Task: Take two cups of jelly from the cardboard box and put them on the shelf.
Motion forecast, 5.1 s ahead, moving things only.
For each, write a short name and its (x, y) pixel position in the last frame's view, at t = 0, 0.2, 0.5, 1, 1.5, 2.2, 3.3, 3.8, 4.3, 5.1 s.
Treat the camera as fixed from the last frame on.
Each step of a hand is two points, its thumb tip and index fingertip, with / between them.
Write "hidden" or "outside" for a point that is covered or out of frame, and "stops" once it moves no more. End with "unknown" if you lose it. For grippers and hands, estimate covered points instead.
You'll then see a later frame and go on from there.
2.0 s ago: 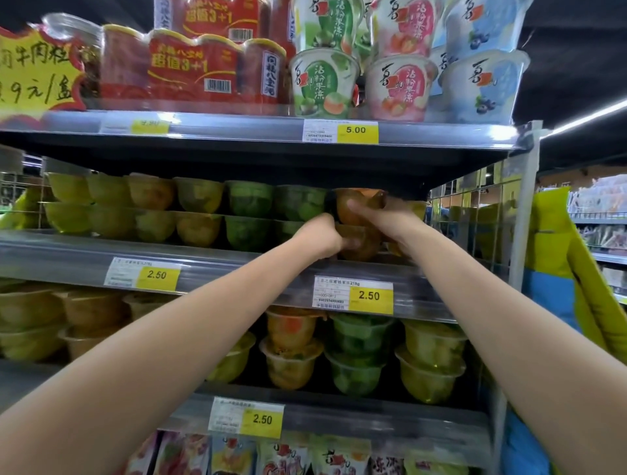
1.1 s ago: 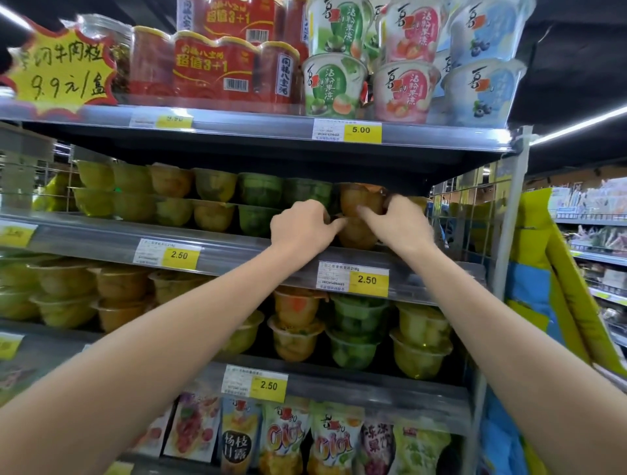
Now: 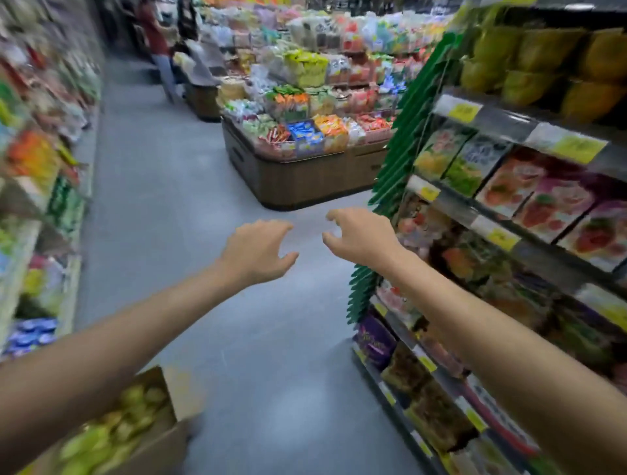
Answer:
amber-yellow jelly cup: hidden hidden hidden hidden hidden (102, 414) (123, 424) (105, 398) (86, 345) (112, 303)
yellow jelly cup: hidden hidden hidden (140, 419) (140, 419) (140, 419) (143, 416) (132, 390) (116, 326) (136, 293)
left hand: (299, 250)/(290, 222) (227, 272)/(216, 245) (151, 300)/(144, 278) (62, 314)/(56, 301) (53, 349)/(54, 347) (106, 433)/(103, 434) (132, 431)/(123, 420) (117, 408)/(111, 396) (95, 360)/(97, 341) (106, 323)/(130, 297)
right hand: (322, 226)/(328, 209) (246, 253)/(251, 236) (174, 284)/(180, 269) (95, 301)/(98, 294) (91, 334)/(101, 335) (123, 416)/(131, 416) (135, 421)/(151, 411) (121, 396)/(136, 388) (106, 326)/(116, 326) (120, 279)/(150, 292)

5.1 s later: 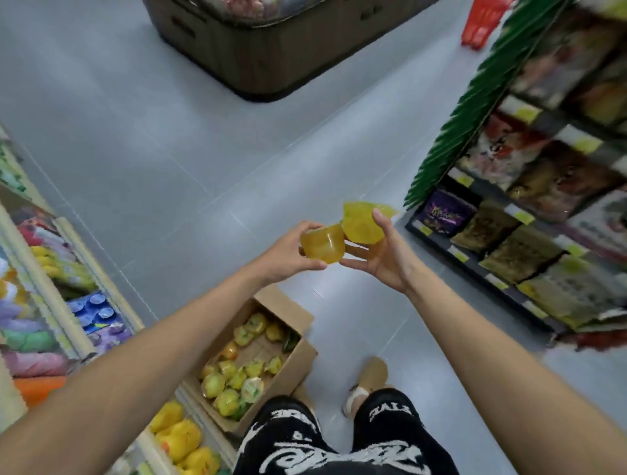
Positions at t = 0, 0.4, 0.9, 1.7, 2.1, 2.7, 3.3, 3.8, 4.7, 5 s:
amber-yellow jelly cup: (323, 243) (525, 228) outside hidden hidden hidden hidden hidden hidden hidden
yellow jelly cup: (364, 222) outside outside hidden hidden hidden hidden hidden hidden hidden
left hand: (324, 267)/(324, 231) (546, 233)/(496, 184) outside unknown
right hand: (366, 208)/(344, 219) outside/(565, 215) outside unknown

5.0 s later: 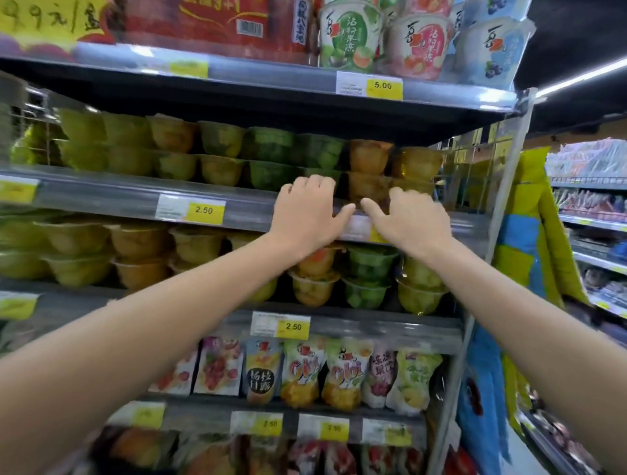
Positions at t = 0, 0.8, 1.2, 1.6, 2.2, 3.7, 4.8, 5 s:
left hand: (352, 202)/(329, 182) outside/(158, 451) unknown
right hand: (364, 198)/(394, 203) outside/(231, 461) unknown

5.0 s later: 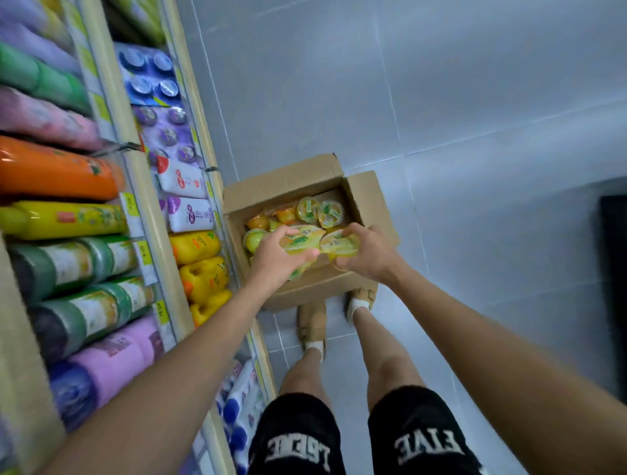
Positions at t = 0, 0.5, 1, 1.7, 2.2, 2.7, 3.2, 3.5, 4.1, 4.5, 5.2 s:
yellow-green jelly cup: (302, 242) (453, 383) hidden hidden hidden hidden hidden hidden hidden hidden hidden
yellow-green jelly cup: (339, 246) (609, 471) hidden hidden hidden hidden hidden hidden hidden hidden hidden
left hand: (319, 250)/(301, 234) (463, 376)/(432, 307) unknown
right hand: (332, 261)/(341, 233) (552, 446)/(581, 392) unknown

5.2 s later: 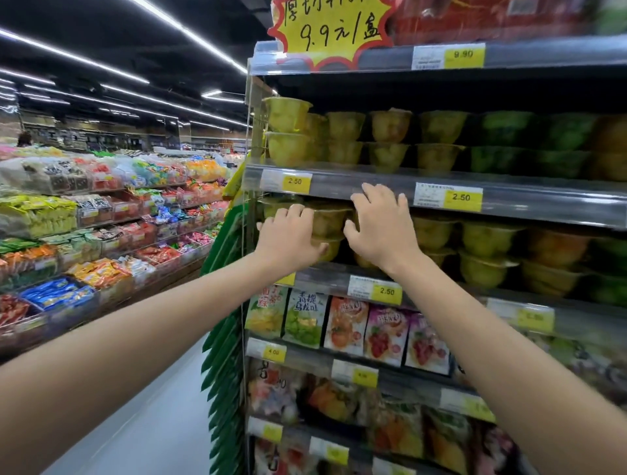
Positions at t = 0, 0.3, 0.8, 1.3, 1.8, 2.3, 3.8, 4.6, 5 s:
left hand: (328, 242)/(309, 213) (343, 321)/(323, 283) outside outside unknown
right hand: (348, 219)/(354, 197) (369, 312)/(374, 291) outside outside unknown

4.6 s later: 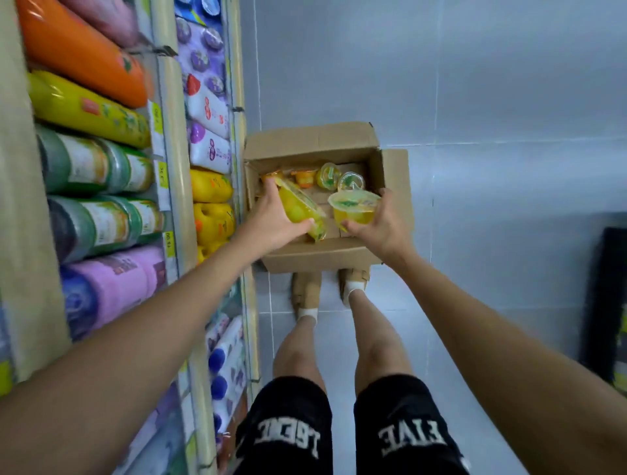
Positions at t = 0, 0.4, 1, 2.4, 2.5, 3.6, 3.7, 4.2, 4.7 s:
green grape jelly cup: (297, 207) (408, 266) hidden hidden hidden hidden hidden hidden hidden
yellow-green jelly cup: (355, 209) (513, 317) hidden hidden hidden hidden hidden hidden hidden
left hand: (316, 216)/(272, 176) (429, 296)/(362, 204) unknown
right hand: (342, 221)/(376, 193) (488, 332)/(546, 300) unknown

